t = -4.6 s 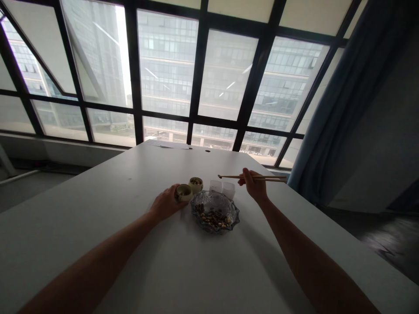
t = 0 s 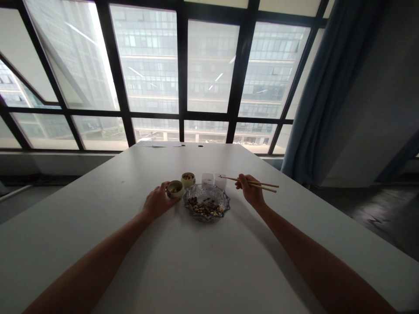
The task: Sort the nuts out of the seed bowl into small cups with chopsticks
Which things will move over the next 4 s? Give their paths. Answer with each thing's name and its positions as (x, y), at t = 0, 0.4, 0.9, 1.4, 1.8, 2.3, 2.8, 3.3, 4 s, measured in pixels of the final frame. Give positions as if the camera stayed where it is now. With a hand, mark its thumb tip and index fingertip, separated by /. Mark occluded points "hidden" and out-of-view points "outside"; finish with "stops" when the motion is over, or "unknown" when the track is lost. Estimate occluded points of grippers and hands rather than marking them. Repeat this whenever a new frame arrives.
pair of wooden chopsticks: (249, 183) (251, 181) (249, 183) (237, 195) (238, 195) (239, 193) (236, 197) (244, 187) (247, 188)
left hand: (178, 197)/(170, 184) (178, 196)/(170, 183) (177, 196)/(169, 183) (195, 205)/(190, 196) (199, 225)/(195, 210) (198, 227)/(188, 211) stops
right hand: (240, 175)/(238, 182) (241, 173)/(238, 180) (240, 174)/(237, 182) (227, 187)/(225, 201) (222, 192)/(228, 204) (228, 185)/(229, 198) (222, 193)/(228, 204) (237, 177)/(234, 188) (235, 180)/(234, 190)

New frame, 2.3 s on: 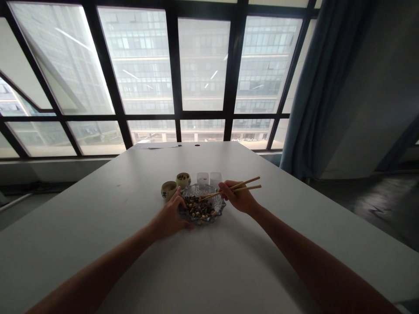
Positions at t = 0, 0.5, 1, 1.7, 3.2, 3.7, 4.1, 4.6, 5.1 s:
pair of wooden chopsticks: (231, 190) (228, 195) (236, 184) (239, 185) (224, 195) (228, 194) (224, 196) (234, 184) (234, 186)
left hand: (192, 226)/(182, 211) (196, 225)/(183, 209) (195, 228)/(184, 211) (195, 226)/(183, 209) (197, 224)/(186, 208) (197, 225)/(185, 208) (196, 224)/(186, 208) (172, 195)/(167, 187) (171, 198)/(165, 192)
right hand: (219, 183)/(222, 196) (214, 191)/(221, 202) (228, 174)/(226, 185) (227, 177)/(227, 187) (212, 191)/(215, 200) (215, 188)/(217, 200) (211, 192)/(214, 204) (227, 175)/(226, 184) (225, 179)/(223, 189)

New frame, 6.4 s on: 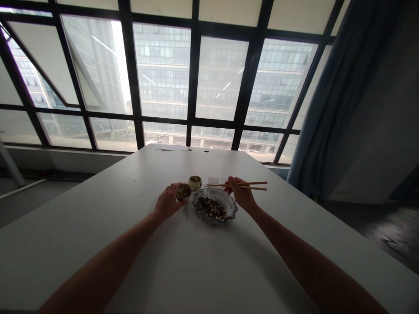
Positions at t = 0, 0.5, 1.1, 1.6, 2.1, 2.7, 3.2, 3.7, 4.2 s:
pair of wooden chopsticks: (236, 185) (233, 201) (246, 197) (244, 197) (246, 195) (244, 197) (240, 200) (247, 194) (252, 190)
right hand: (229, 178)/(226, 187) (220, 197)/(221, 206) (235, 189)/(235, 203) (234, 190)/(233, 201) (237, 186)/(234, 199) (231, 192)/(234, 203) (230, 194)/(230, 205) (238, 185)/(236, 197) (245, 179)/(241, 190)

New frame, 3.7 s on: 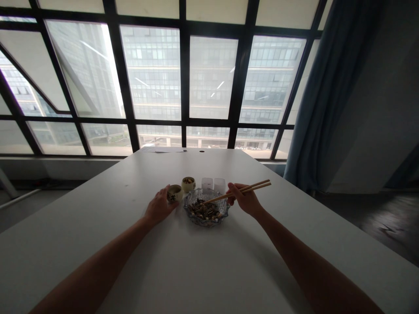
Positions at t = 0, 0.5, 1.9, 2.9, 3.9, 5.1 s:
pair of wooden chopsticks: (238, 193) (243, 188) (244, 188) (242, 190) (242, 189) (238, 177)
small pale green ceramic cup: (174, 194) (174, 195) (174, 196) (173, 196) (175, 193) (175, 185)
left hand: (176, 201)/(171, 185) (178, 201)/(169, 185) (177, 205)/(172, 188) (177, 203)/(169, 188) (176, 200)/(169, 187) (180, 199)/(182, 192)
right hand: (228, 184)/(227, 196) (235, 177)/(232, 188) (236, 177)/(233, 188) (235, 179)/(232, 191) (239, 179)/(234, 190) (231, 168)/(228, 178)

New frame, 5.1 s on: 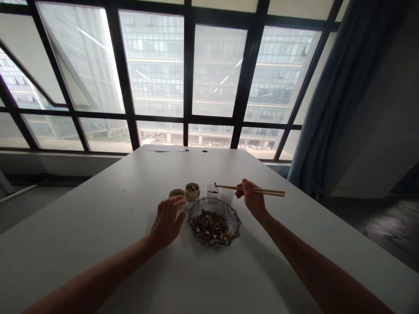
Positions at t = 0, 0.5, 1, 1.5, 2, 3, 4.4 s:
pair of wooden chopsticks: (250, 189) (244, 188) (238, 202) (244, 192) (246, 191) (251, 188) (251, 190)
left hand: (183, 213)/(186, 204) (193, 224)/(189, 217) (195, 228)/(193, 216) (194, 228)/(193, 216) (195, 227)/(193, 216) (194, 226)/(193, 215) (195, 245)/(189, 223)
right hand: (244, 180)/(238, 188) (232, 181)/(230, 194) (223, 201)/(227, 211) (239, 183)/(237, 193) (241, 180)/(240, 190) (242, 179)/(238, 187) (238, 184)/(239, 195)

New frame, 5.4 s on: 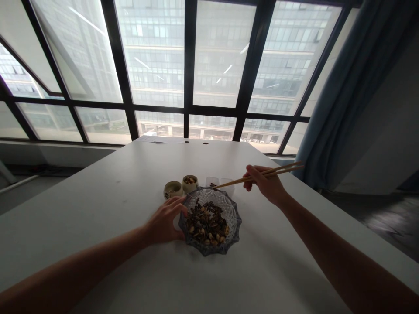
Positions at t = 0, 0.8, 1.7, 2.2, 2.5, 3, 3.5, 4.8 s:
pair of wooden chopsticks: (260, 176) (254, 178) (251, 194) (245, 195) (239, 200) (251, 192) (247, 193) (240, 194)
right hand: (246, 167)/(245, 178) (240, 170)/(239, 178) (233, 191)/(241, 208) (226, 192)/(231, 206) (218, 204)/(229, 214) (232, 183)/(234, 201) (229, 190)/(234, 204) (224, 193)/(227, 202)

